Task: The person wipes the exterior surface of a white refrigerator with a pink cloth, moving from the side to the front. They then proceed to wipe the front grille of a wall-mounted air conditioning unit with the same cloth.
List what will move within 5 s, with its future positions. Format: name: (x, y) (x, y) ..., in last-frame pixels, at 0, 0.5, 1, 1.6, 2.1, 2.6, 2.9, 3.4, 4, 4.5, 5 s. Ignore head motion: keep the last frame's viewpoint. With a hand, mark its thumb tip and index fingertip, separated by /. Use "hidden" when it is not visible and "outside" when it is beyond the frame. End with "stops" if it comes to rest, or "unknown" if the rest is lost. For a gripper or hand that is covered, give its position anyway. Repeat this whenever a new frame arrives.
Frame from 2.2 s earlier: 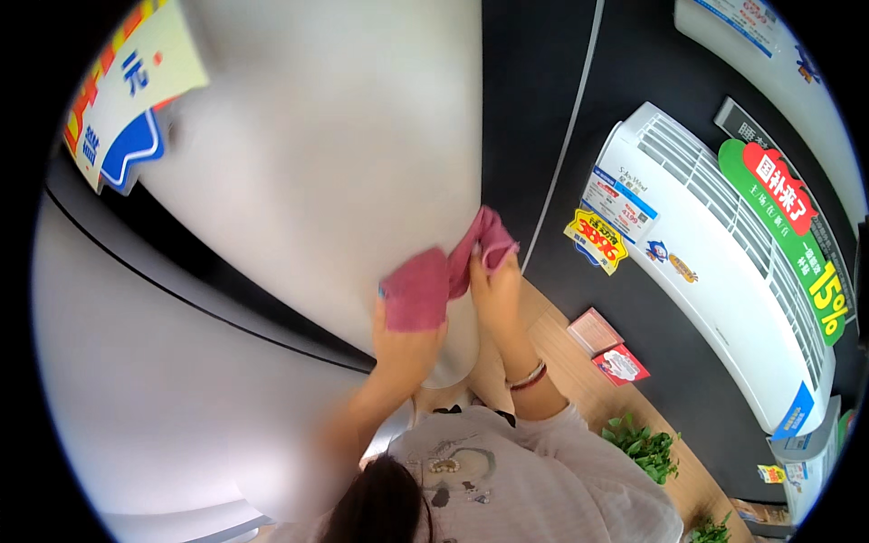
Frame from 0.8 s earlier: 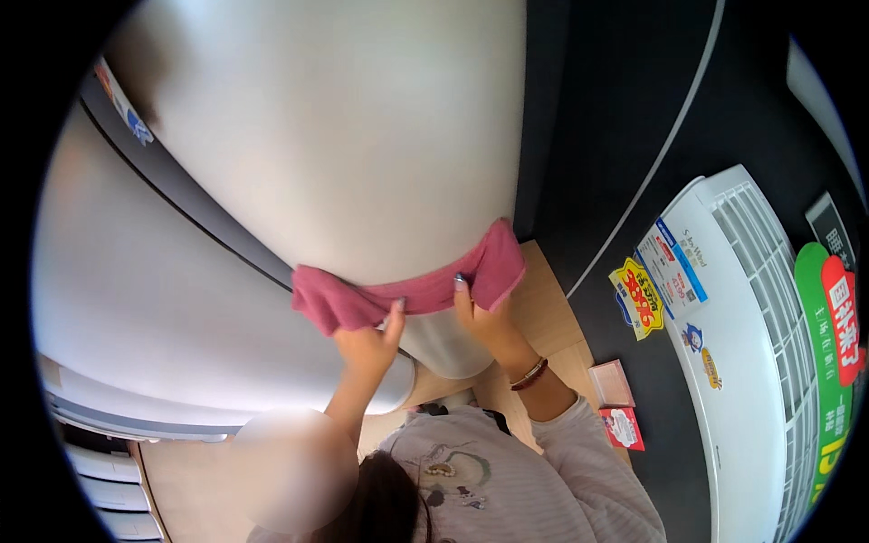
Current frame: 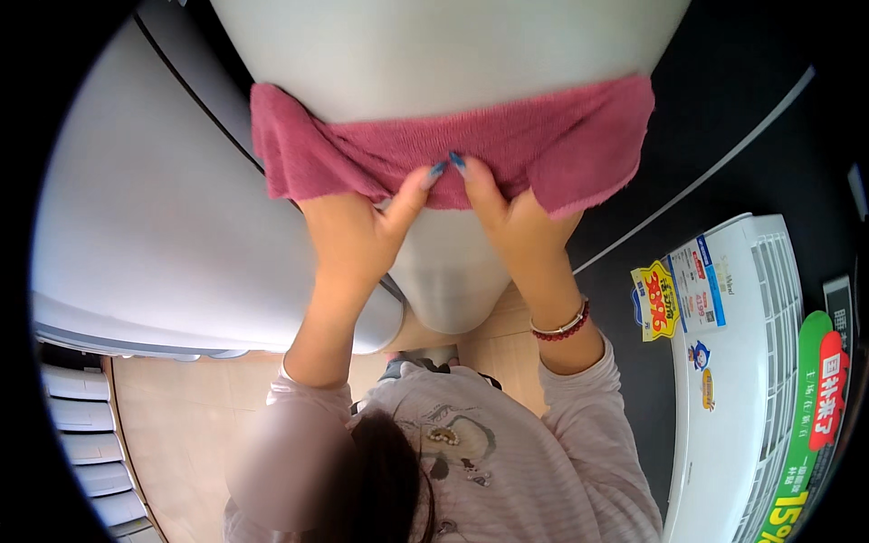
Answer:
pink cloth: (448, 141) (444, 272) (444, 286) (461, 200) (456, 265) (454, 288) (455, 288) (471, 225) (392, 128) (335, 91) (329, 164)
left hand: (434, 174)/(358, 131) (435, 283)/(406, 252) (430, 288)/(401, 259) (441, 206)/(399, 175) (437, 272)/(390, 233) (438, 297)/(410, 267) (435, 293)/(399, 260) (444, 236)/(390, 190) (371, 154)/(316, 96) (340, 138)/(323, 103) (358, 187)/(351, 159)
right hand: (463, 161)/(514, 128) (455, 281)/(485, 252) (463, 294)/(479, 274) (486, 200)/(530, 169) (478, 267)/(492, 245) (473, 296)/(493, 273) (476, 291)/(500, 264) (502, 224)/(524, 200) (384, 105)/(436, 59) (285, 103)/(274, 38) (345, 187)/(328, 150)

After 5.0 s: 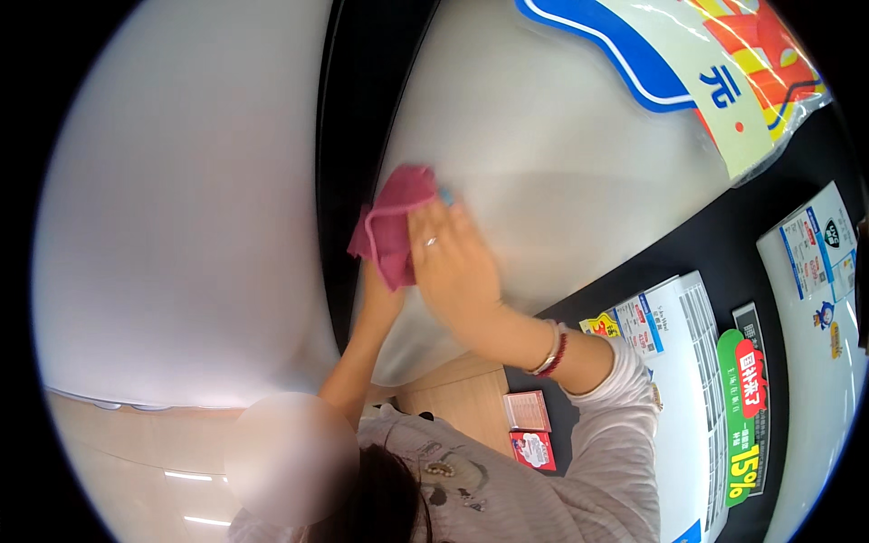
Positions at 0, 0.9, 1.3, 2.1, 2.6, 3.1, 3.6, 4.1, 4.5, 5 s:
pink cloth: (394, 224) (593, 236) (582, 245) (486, 316) (546, 287) (594, 229) (496, 301) (467, 334) (545, 280) (582, 245)
left hand: (413, 251)/(399, 220) (622, 242)/(602, 205) (609, 263)/(605, 243) (488, 326)/(479, 303) (537, 290)/(523, 255) (580, 269)/(583, 254) (496, 331)/(507, 310) (450, 363)/(459, 349) (498, 323)/(514, 307) (567, 286)/(583, 274)
right hand: (429, 254)/(418, 214) (598, 262)/(626, 241) (583, 269)/(588, 255) (498, 332)/(522, 308) (554, 270)/(593, 245) (613, 210)/(607, 201) (493, 293)/(485, 280) (452, 332)/(477, 319) (558, 288)/(573, 263) (591, 219)/(582, 216)

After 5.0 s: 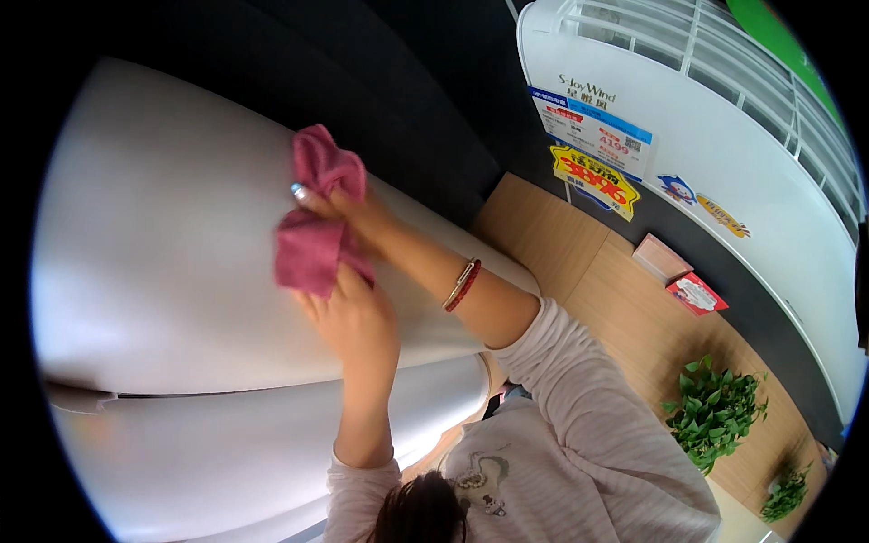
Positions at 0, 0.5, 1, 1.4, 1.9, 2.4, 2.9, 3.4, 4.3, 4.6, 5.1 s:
pink cloth: (320, 224) (396, 223) (355, 219) (354, 185) (367, 242) (424, 277) (378, 314) (314, 318) (400, 315) (411, 303) (345, 354)
left hand: (352, 277)/(343, 253) (415, 267)/(409, 232) (393, 294)/(352, 268) (399, 198)/(368, 182) (424, 243)/(411, 225) (461, 253)/(450, 243) (412, 320)/(396, 307) (357, 336)/(356, 331) (445, 335)/(429, 317) (468, 325)/(450, 306) (344, 371)/(303, 378)
right hand: (301, 190)/(308, 188) (385, 200)/(380, 208) (344, 182)/(350, 179) (353, 216)/(360, 200) (324, 281)/(329, 258) (309, 298)/(314, 271) (272, 295)/(279, 260) (276, 326)/(282, 286) (379, 332)/(386, 295) (390, 328)/(396, 289) (373, 310)/(373, 266)

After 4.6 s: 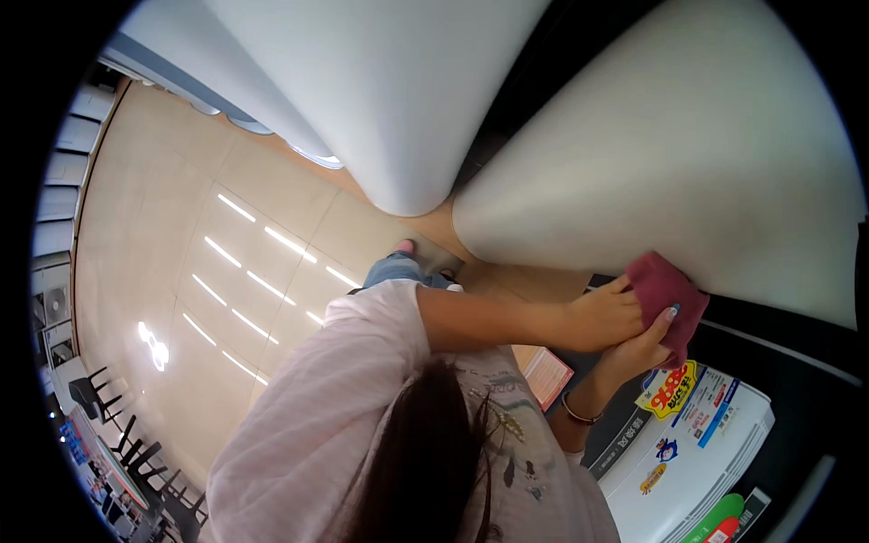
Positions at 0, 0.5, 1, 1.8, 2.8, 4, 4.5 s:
pink cloth: (667, 299) (662, 249) (655, 239) (552, 241) (563, 227) (561, 214) (636, 208)
left hand: (630, 334)/(645, 317) (655, 254)/(664, 196) (653, 263)/(672, 169) (552, 239)/(534, 164) (556, 235)/(573, 172) (556, 230)/(563, 183) (619, 202)/(653, 108)
right hand: (676, 310)/(685, 296) (709, 324)/(720, 307) (689, 296)/(691, 279) (560, 260)/(559, 262) (569, 257)/(597, 258) (576, 260)/(611, 268) (663, 255)/(703, 278)

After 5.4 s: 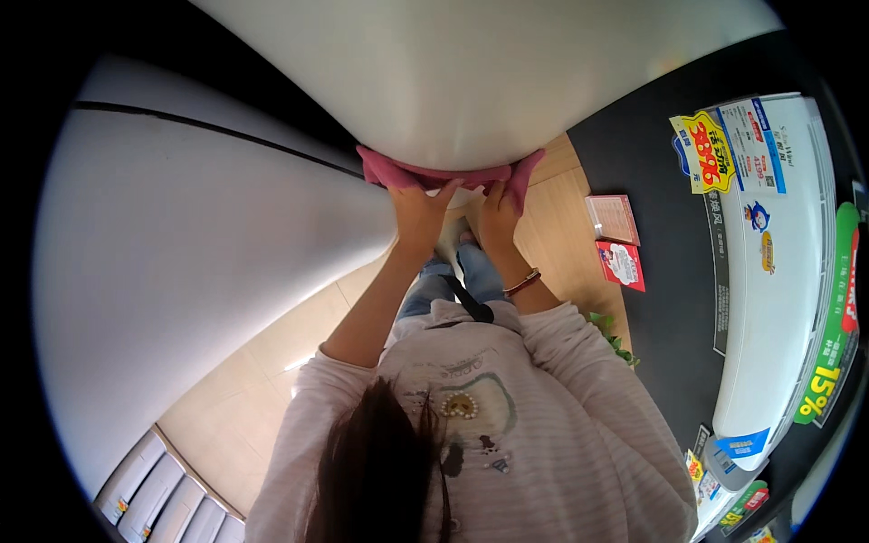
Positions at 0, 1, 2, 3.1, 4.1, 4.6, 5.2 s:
pink cloth: (451, 175) (405, 123) (422, 191) (392, 184) (369, 143) (371, 163) (432, 175)
left hand: (460, 181)/(385, 144) (463, 135)/(395, 80) (439, 176)/(391, 140) (316, 110)/(356, 92) (251, 44)/(274, 16) (279, 78)/(315, 58) (388, 131)/(356, 102)
right hand: (501, 174)/(527, 156) (479, 175)/(457, 169) (454, 220)/(440, 229) (442, 222)/(426, 222) (490, 219)/(451, 220) (457, 212)/(421, 232) (494, 229)/(463, 246)

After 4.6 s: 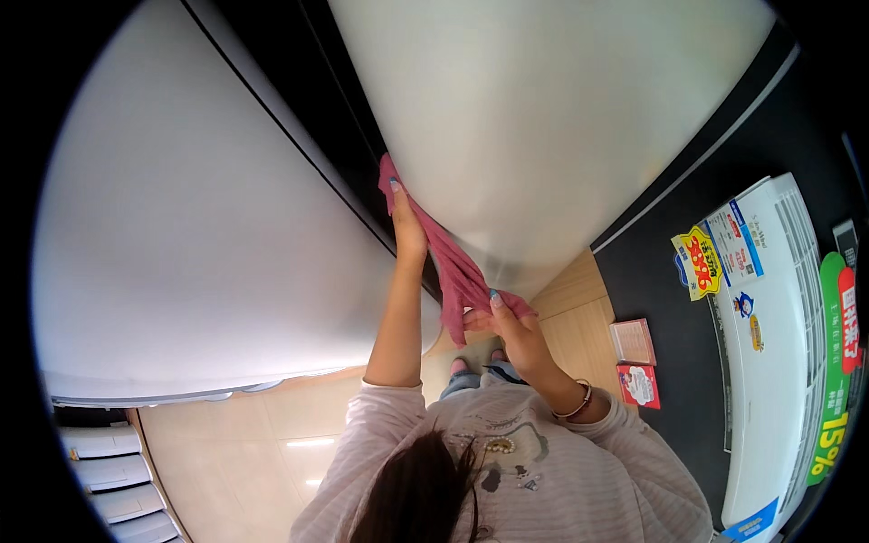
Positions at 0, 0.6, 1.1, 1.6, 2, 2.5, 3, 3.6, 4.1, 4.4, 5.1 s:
pink cloth: (444, 258) (483, 272) (455, 228) (456, 250) (488, 256) (511, 148) (484, 224) (471, 273) (504, 264) (542, 215) (637, 37)
left hand: (391, 182)/(413, 173) (458, 239)/(439, 214) (384, 156)/(395, 138) (392, 184)/(409, 170) (428, 217)/(439, 207) (361, 45)/(400, 45) (385, 155)/(423, 158) (407, 221)/(415, 211) (455, 230)/(442, 206) (540, 223)/(524, 182) (627, 97)/(638, 37)
right hand: (496, 295)/(470, 308) (519, 309)/(497, 321) (525, 291)/(502, 303) (508, 270)/(496, 266) (585, 259)/(568, 251) (682, 178)/(656, 146) (595, 233)/(576, 206) (528, 280)/(520, 265) (620, 258)/(609, 246) (665, 218)/(654, 192) (651, 166)/(677, 108)

